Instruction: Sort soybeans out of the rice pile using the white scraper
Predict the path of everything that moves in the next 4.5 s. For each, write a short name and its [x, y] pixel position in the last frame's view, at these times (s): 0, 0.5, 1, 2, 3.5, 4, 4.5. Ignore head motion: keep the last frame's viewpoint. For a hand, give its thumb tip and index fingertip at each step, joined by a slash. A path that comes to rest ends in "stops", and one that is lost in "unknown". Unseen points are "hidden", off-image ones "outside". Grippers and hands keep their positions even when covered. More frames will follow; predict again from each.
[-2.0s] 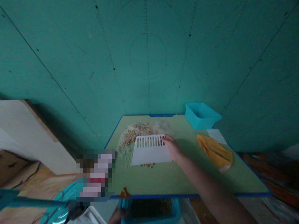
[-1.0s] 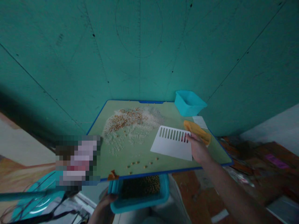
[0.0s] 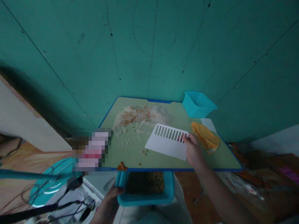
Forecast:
white slotted scraper: [168, 142] [166, 145] [165, 145] [161, 146] [160, 152] [159, 153] [161, 157]
right hand: [183, 135]/[183, 136] [181, 137]/[180, 140] [179, 137]/[179, 139] [176, 137]/[175, 140] [173, 140]/[172, 142] [175, 144]/[174, 147] [178, 150]/[177, 150]

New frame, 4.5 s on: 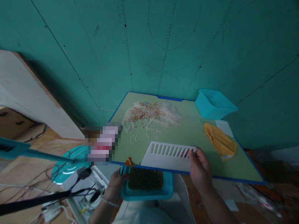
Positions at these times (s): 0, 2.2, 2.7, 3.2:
white slotted scraper: [169, 156] [153, 117] [150, 125] [150, 130]
teal tub of beans: [147, 184] [142, 184] [141, 185] [140, 187]
left hand: [130, 177]/[130, 172] [125, 179]/[125, 175] unknown
right hand: [189, 151]/[187, 151] [164, 116]/[166, 113] [162, 122]/[165, 118] [164, 126]/[166, 123]

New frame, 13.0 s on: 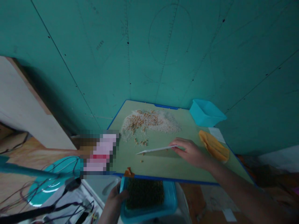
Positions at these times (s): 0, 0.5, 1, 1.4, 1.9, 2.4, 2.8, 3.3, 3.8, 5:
white slotted scraper: [158, 149] [184, 135] [184, 154] [174, 163] [172, 157] [162, 164] [144, 152] [139, 150] [138, 161] [145, 135]
teal tub of beans: [149, 198] [150, 198] [151, 195] [145, 195] [137, 195] [129, 195] [127, 198] [118, 199] [117, 198] [142, 201]
left hand: [131, 193]/[132, 181] [133, 191]/[134, 181] [134, 188]/[134, 180] [129, 189]/[129, 180] [119, 191]/[120, 182] [111, 194]/[112, 185] [108, 197]/[109, 187] [101, 200]/[103, 186] [99, 197]/[101, 185] [125, 200]/[128, 182]
right hand: [173, 148]/[168, 149] [196, 137]/[194, 135] [195, 150]/[193, 150] [185, 156]/[182, 155] [183, 153]/[181, 152] [171, 155]/[170, 155] [154, 146]/[153, 144] [147, 142]/[148, 141] [147, 150]/[147, 149] [157, 134]/[153, 133]

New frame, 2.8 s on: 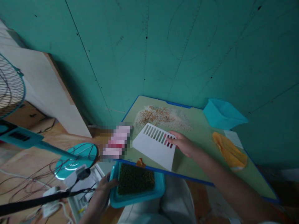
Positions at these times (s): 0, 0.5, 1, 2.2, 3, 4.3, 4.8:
white slotted scraper: [155, 145] [151, 142] [150, 152] [157, 129] [159, 140] [170, 155] [172, 172]
teal tub of beans: [137, 184] [129, 183] [129, 182] [151, 189] [152, 188] [157, 188] [160, 189]
left hand: [121, 180]/[122, 172] [115, 181]/[117, 170] [114, 179]/[115, 168] [135, 185]/[138, 171] [136, 184]/[139, 172] [141, 180]/[144, 171] [144, 180]/[145, 172]
right hand: [165, 140]/[165, 139] [159, 136]/[159, 135] [159, 143]/[158, 142] [169, 129]/[165, 128] [174, 139]/[169, 139] [190, 159]/[185, 158] [198, 181]/[189, 180]

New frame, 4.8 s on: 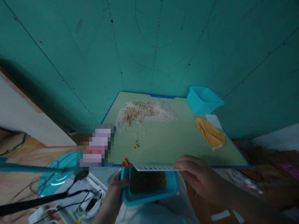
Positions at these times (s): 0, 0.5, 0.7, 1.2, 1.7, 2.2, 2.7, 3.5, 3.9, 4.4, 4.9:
white slotted scraper: [156, 168] [161, 151] [153, 137] [147, 137] [146, 150] [152, 176] [141, 144] [160, 114] [149, 115] [148, 116] [139, 116]
teal tub of beans: [149, 185] [146, 187] [141, 189] [139, 188] [138, 187] [143, 189] [143, 188] [143, 187] [141, 188] stops
left hand: [132, 181]/[133, 172] [129, 184]/[130, 172] [122, 189]/[125, 174] [120, 190]/[121, 174] [122, 188]/[122, 175] [125, 185]/[127, 172] [124, 187]/[124, 175] [125, 186]/[126, 173] [122, 187]/[123, 175] stops
right hand: [181, 171]/[172, 172] [183, 154]/[176, 154] [172, 140]/[167, 140] [163, 139]/[158, 139] [165, 150]/[159, 150] [181, 171]/[172, 173] [153, 139]/[152, 140] [170, 114]/[169, 114] [159, 115]/[156, 114] [158, 114]/[155, 113] [149, 114]/[145, 112]

